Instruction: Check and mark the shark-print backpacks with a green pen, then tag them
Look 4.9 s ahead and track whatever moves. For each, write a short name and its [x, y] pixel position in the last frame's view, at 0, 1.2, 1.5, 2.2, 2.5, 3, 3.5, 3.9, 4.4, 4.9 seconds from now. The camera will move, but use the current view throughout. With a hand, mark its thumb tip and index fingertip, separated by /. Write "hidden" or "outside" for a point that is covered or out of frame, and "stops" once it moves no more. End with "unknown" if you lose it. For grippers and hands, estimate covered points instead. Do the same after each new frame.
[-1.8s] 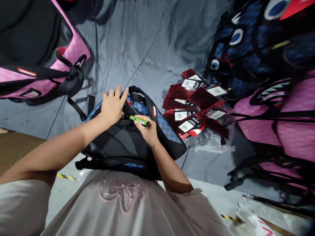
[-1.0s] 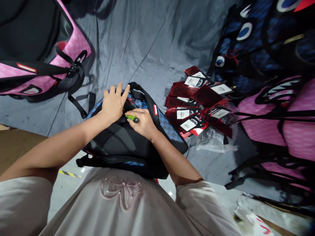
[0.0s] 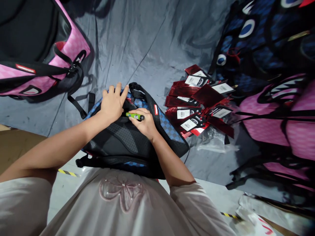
green marker pen: [135, 116] [137, 124] [136, 125] [123, 125] [121, 122] [122, 120] [121, 120] [122, 119] [119, 118] [123, 120]
blue checkered shark backpack: [132, 134] [136, 138] [137, 139] [135, 139] [135, 138] [136, 137] [136, 136] [135, 135] [135, 134] [138, 134]
left hand: [123, 108]/[128, 85] [109, 110]/[126, 88] [109, 110]/[110, 83] [107, 110]/[114, 86] [107, 110]/[115, 86] stops
right hand: [131, 118]/[129, 115] [133, 125]/[130, 122] [131, 126]/[127, 123] [117, 127]/[114, 121] [114, 123]/[110, 117] stops

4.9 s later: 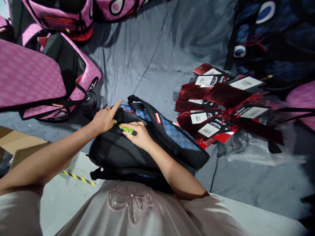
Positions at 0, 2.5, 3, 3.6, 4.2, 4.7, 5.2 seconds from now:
green marker pen: [128, 130] hidden [249, 161] [237, 160] [130, 122] [129, 124] [123, 120]
blue checkered shark backpack: [145, 144] [127, 142] [132, 145] [140, 150] [132, 156] [134, 156] [136, 154]
left hand: [115, 120]/[118, 101] [119, 112]/[113, 95] unknown
right hand: [122, 132]/[118, 126] [239, 148]/[250, 143] [246, 160]/[242, 157] [220, 152]/[217, 149] [130, 123]/[127, 123] [131, 124]/[127, 125] [121, 125]/[118, 126]

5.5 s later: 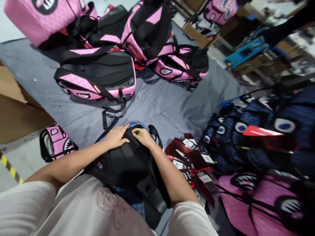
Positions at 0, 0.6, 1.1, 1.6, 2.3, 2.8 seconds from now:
green marker pen: [138, 133] [138, 129] [138, 131] [133, 140] [142, 142] [142, 146]
blue checkered shark backpack: [134, 170] [135, 169] [131, 171] [133, 168] [141, 166] [147, 166]
left hand: [129, 141]/[129, 126] [129, 139]/[128, 124] [129, 140]/[129, 124] [130, 147]/[136, 130] [127, 146]/[135, 132] [127, 146]/[137, 135]
right hand: [133, 135]/[131, 136] [133, 132]/[135, 134] [132, 133]/[134, 136] [131, 139]/[129, 142] [136, 142]/[131, 139] [138, 147]/[133, 142]

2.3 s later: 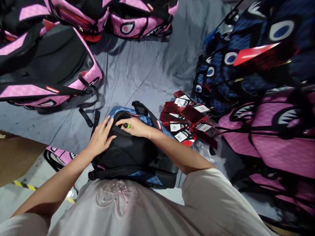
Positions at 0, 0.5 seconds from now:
blue checkered shark backpack: [134, 148] [140, 146]

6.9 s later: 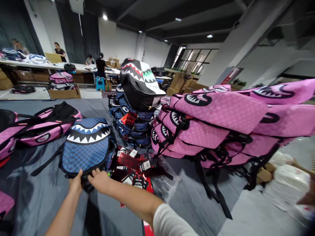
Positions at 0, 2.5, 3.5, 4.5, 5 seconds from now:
green marker pen: [108, 174] outside outside outside [132, 217]
blue checkered shark backpack: [88, 148] [94, 138] stops
black and white shark backpack: [141, 83] outside outside outside outside
left hand: [84, 167]/[79, 167] outside [113, 197]/[104, 196] [117, 230]/[107, 212] outside/[111, 235]
right hand: [92, 185]/[91, 176] outside outside outside [126, 216]/[128, 219]

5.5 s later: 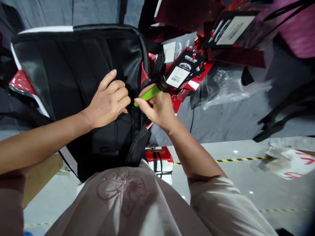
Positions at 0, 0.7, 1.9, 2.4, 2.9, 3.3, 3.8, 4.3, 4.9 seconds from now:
green marker pen: [149, 94] [146, 97] [150, 123] [149, 121] [145, 121] [137, 132] [141, 108] [164, 134] [121, 147]
black and white shark backpack: [84, 98] [88, 92] [88, 101] [86, 100] [93, 111] [94, 104] [94, 126] [110, 134] [120, 143]
left hand: [132, 107]/[127, 105] [130, 111]/[125, 103] [128, 112]/[126, 108] [128, 113]/[128, 107] [128, 111]/[126, 107] [125, 79]/[117, 70] [117, 105]/[117, 104] [100, 110]/[89, 107] [100, 114]/[95, 73]
right hand: [134, 100]/[141, 98] [134, 106]/[138, 101] [139, 120]/[135, 113] [138, 120]/[137, 113] [138, 120]/[136, 113] [131, 134]/[124, 127] [134, 110]/[134, 102] [156, 133]/[150, 128] [115, 143]/[107, 136]

